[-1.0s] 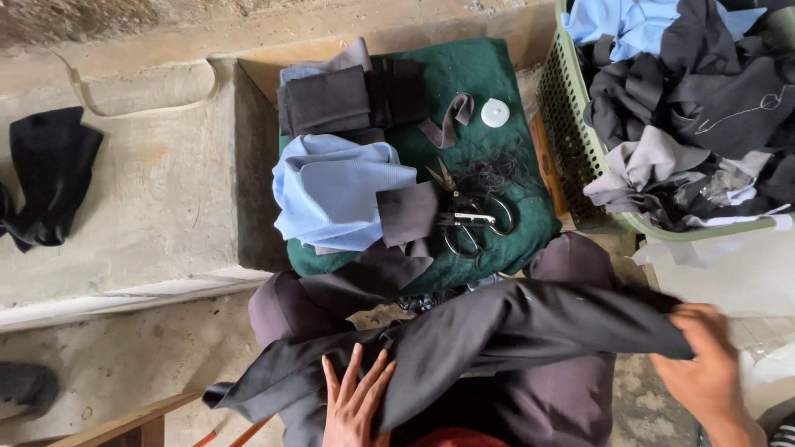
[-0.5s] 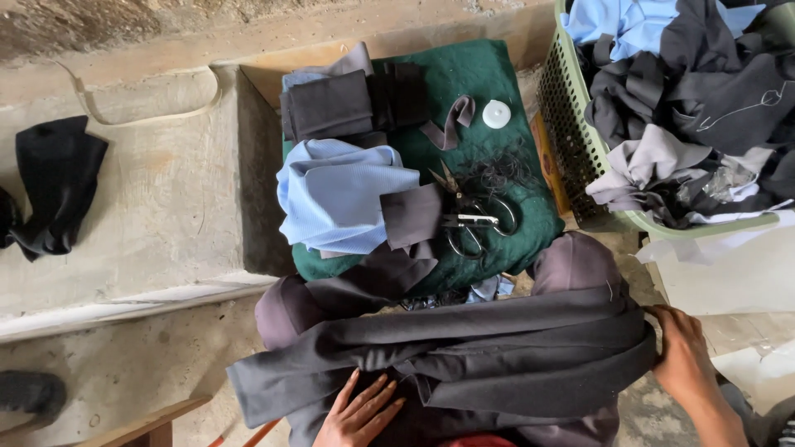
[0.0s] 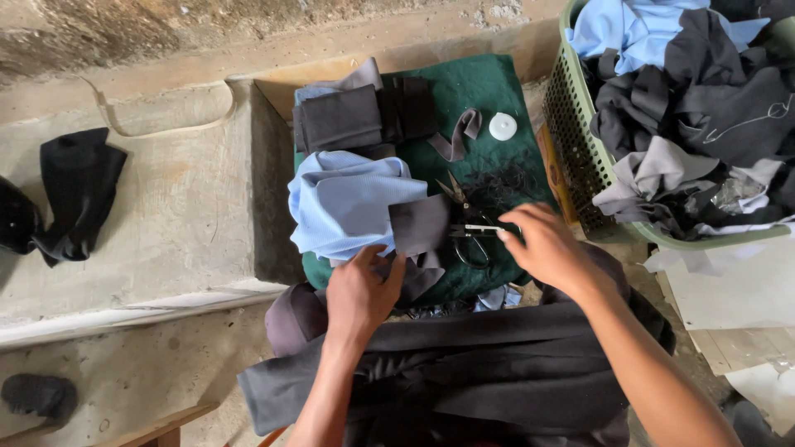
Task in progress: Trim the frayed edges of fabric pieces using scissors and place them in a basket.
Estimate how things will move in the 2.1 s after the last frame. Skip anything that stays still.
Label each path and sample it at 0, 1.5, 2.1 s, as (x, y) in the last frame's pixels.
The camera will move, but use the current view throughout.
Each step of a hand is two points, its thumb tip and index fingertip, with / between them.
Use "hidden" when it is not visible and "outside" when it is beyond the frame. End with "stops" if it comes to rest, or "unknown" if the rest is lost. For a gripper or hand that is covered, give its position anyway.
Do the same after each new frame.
small thread snips: (476, 230) (453, 189) (412, 256)
dark gray fabric strip: (414, 263) (402, 252) (399, 272)
left hand: (406, 264)/(389, 257) (395, 142)/(393, 151) (361, 133)/(363, 139)
right hand: (507, 237)/(504, 223) (429, 219)/(447, 210) (407, 266)/(406, 261)

